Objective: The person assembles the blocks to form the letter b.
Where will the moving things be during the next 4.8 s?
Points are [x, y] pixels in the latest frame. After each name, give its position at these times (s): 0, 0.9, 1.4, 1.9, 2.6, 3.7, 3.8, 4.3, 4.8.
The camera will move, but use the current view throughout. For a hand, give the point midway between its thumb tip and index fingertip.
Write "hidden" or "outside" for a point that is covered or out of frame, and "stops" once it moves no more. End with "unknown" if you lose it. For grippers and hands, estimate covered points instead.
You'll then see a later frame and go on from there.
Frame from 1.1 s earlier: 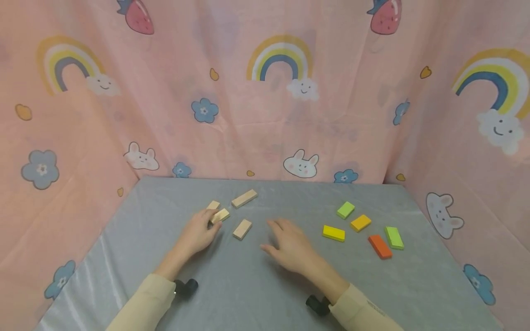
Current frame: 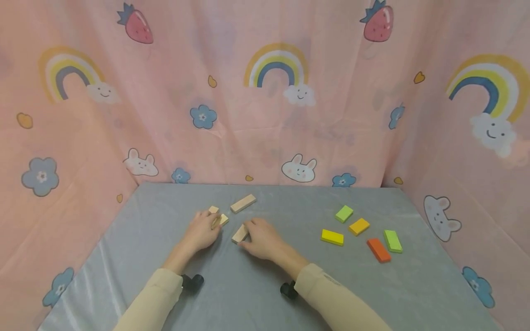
short plain wooden block: [240, 234] [241, 236] [249, 241] [262, 253] [274, 264] stops
short pale striped wooden block: [222, 221] [222, 221] [222, 220] [221, 221] [224, 222] [229, 225] [229, 225] [232, 227] [245, 229]
left hand: [230, 220] [228, 221] [228, 221] [228, 221] [233, 226] [238, 224] [238, 224] [243, 226] [256, 229]
right hand: [250, 233] [248, 235] [255, 239] [268, 252] [279, 264] stops

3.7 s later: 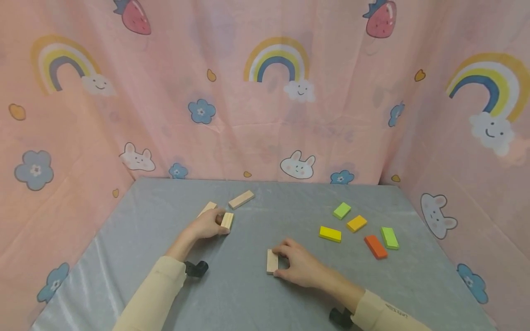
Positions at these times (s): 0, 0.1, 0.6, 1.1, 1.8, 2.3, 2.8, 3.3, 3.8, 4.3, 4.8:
short pale striped wooden block: [227, 222] [227, 221] [231, 223] [243, 226] [260, 230] [266, 233] [272, 237] [273, 239] stops
left hand: [236, 221] [237, 221] [241, 222] [254, 226] [269, 231] [276, 235] [281, 238] stops

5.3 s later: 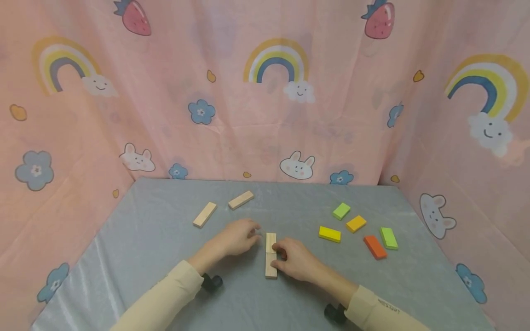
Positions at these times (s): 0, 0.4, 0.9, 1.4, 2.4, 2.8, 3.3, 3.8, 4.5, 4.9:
long plain wooden block: [205, 214] [205, 214] [206, 212] [207, 210] [208, 215] [210, 215] [211, 215] [214, 218] [227, 220] [238, 220]
left hand: [268, 232] [256, 221] [237, 208] [223, 206] [217, 210] [220, 213] [222, 214] [224, 216] [237, 218] [250, 219]

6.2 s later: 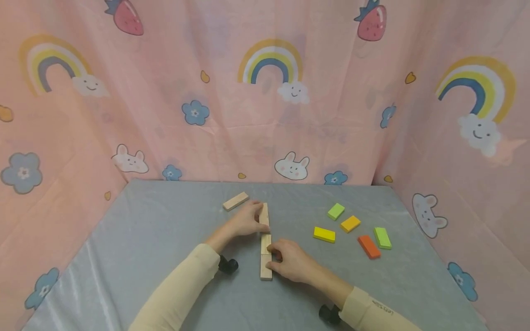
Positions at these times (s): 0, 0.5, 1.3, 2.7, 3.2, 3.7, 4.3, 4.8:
left hand: [274, 214] [277, 219] [275, 220] [266, 205] [250, 196] [240, 196] [244, 201] [248, 202]

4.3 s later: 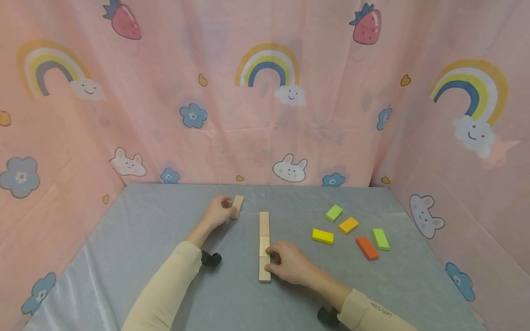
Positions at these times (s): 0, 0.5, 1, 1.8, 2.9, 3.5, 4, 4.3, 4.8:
long plain wooden block: [236, 206] [238, 206] [238, 207] [247, 203] [263, 200] stops
left hand: [242, 203] [246, 204] [247, 205] [256, 202] [272, 198] stops

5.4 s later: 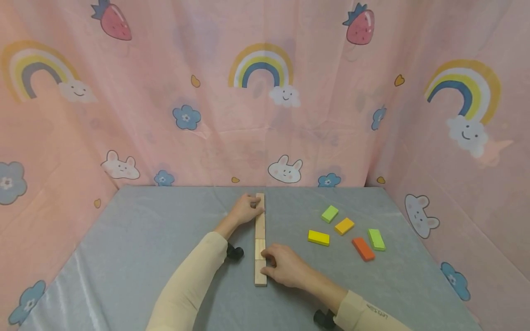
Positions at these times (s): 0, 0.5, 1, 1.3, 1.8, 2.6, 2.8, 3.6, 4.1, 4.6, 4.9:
yellow block: [319, 238] [319, 238] [319, 238] [319, 238] [319, 238] [319, 238] [319, 238] [318, 238] [312, 237] [296, 229] [287, 227]
left hand: [270, 203] [269, 203] [268, 207] [269, 212] [269, 222] [272, 239] stops
right hand: [268, 263] [269, 263] [270, 262] [279, 263] [301, 259] [326, 236] [330, 239] [330, 239] [324, 236] [309, 228] [300, 226]

